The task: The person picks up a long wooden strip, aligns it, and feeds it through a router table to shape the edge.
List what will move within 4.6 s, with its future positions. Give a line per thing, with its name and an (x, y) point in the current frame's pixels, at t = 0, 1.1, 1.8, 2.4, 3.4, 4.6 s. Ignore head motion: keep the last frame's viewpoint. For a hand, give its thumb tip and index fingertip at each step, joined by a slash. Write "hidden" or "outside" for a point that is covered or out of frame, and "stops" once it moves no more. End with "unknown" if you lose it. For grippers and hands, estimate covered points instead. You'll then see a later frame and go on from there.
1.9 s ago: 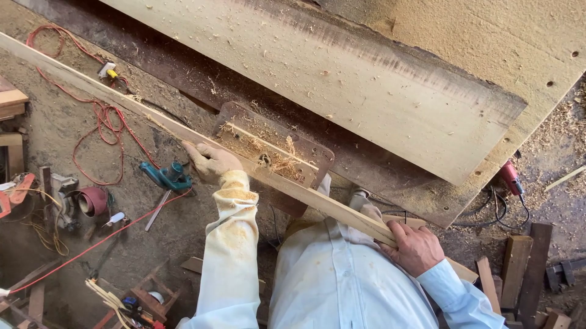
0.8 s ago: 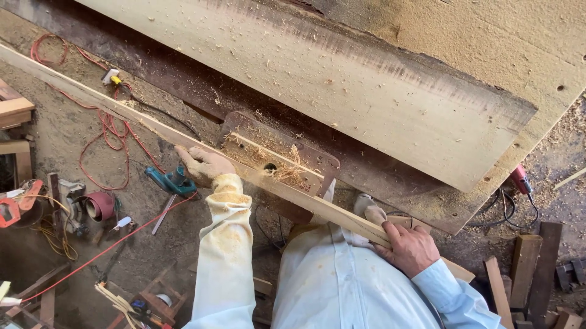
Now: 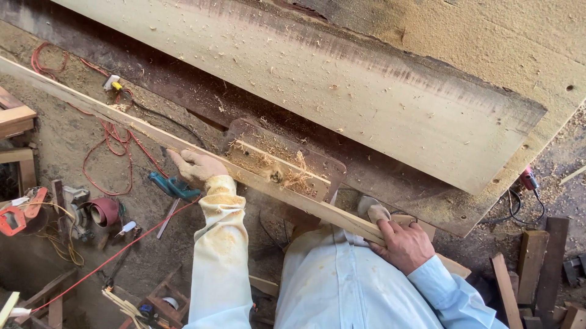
long wooden strip: (220, 164) (211, 161) (199, 155) (205, 158) (190, 149) (185, 147)
left hand: (181, 153)/(170, 150) (163, 146)/(157, 143) (240, 176)/(225, 172) (234, 176)/(220, 171) (217, 167)/(206, 162) (202, 159)/(194, 153)
right hand: (370, 246)/(378, 215) (353, 236)/(368, 223) (353, 233)/(367, 216) (364, 240)/(382, 228) (350, 235)/(365, 222) (333, 228)/(351, 216)

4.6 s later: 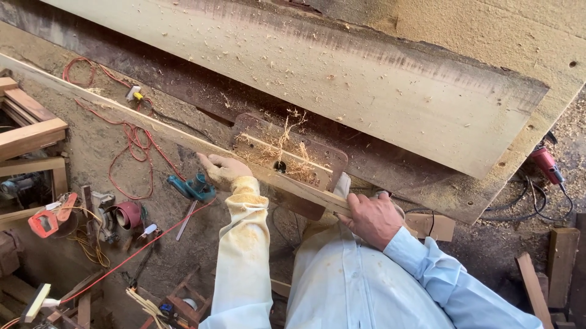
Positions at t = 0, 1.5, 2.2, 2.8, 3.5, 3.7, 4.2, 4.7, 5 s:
long wooden strip: (194, 143) (225, 159) (217, 153) (211, 150) (204, 151) (205, 148) (204, 147) (192, 145) (188, 145)
left hand: (211, 155)/(204, 151) (241, 169)/(228, 166) (233, 165)/(222, 163) (224, 163)/(213, 158) (226, 162)/(215, 159) (224, 160)/(213, 158) (215, 157)/(205, 152) (215, 145)/(200, 147) (212, 143)/(199, 146)
right hand: (338, 220)/(355, 208) (371, 233)/(382, 210) (360, 227)/(372, 213) (352, 224)/(364, 210) (323, 238)/(305, 223) (321, 235)/(303, 220) (308, 232)/(294, 216) (300, 229)/(287, 214) (297, 228)/(284, 213)

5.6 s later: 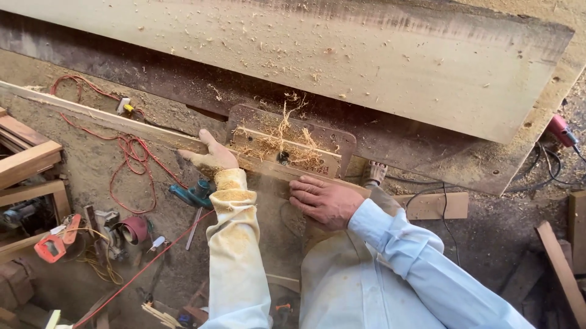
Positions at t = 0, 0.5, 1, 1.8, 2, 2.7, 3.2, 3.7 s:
long wooden strip: (183, 143) (171, 140) (168, 140) (167, 138) (165, 138) (153, 134) (145, 132) (130, 130)
left hand: (202, 131)/(181, 149) (201, 135)/(177, 149) (195, 135)/(170, 148) (185, 134)/(161, 142) (183, 135)/(161, 142) (170, 131)/(150, 139) (159, 126)/(142, 132) (152, 126)/(134, 130)
right hand: (305, 213)/(291, 200) (302, 211)/(287, 200) (295, 207)/(282, 200) (285, 208)/(272, 196) (284, 203)/(268, 193) (268, 194)/(252, 188) (260, 187)/(244, 184) (239, 184)/(223, 182)

